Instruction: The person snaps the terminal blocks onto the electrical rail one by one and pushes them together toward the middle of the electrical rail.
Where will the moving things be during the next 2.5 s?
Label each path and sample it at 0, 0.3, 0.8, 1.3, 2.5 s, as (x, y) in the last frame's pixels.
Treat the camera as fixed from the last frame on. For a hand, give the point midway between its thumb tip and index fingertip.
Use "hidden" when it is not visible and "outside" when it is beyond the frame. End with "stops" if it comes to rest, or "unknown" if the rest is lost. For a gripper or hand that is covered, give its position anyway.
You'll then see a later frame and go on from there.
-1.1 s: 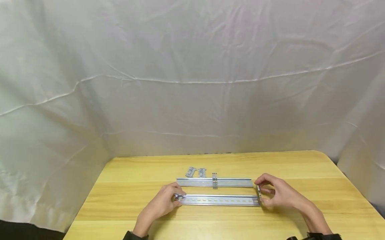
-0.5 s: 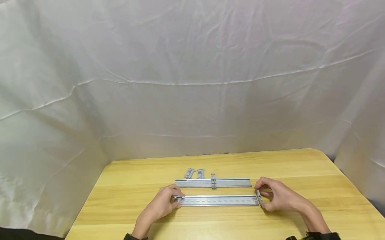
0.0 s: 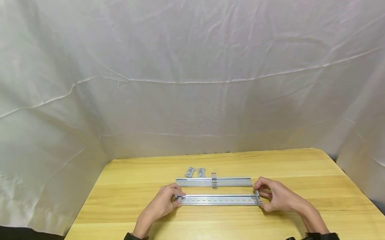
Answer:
gray terminal block: (258, 198) (257, 198) (256, 198) (256, 198) (240, 197)
right hand: (260, 200) (258, 200) (258, 199) (258, 200) (242, 199)

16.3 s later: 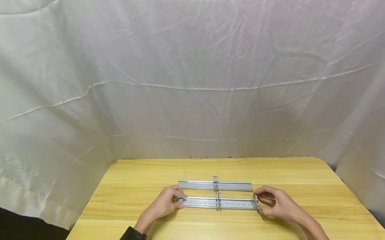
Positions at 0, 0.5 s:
gray terminal block: (256, 203) (243, 202)
right hand: (257, 201) (244, 202)

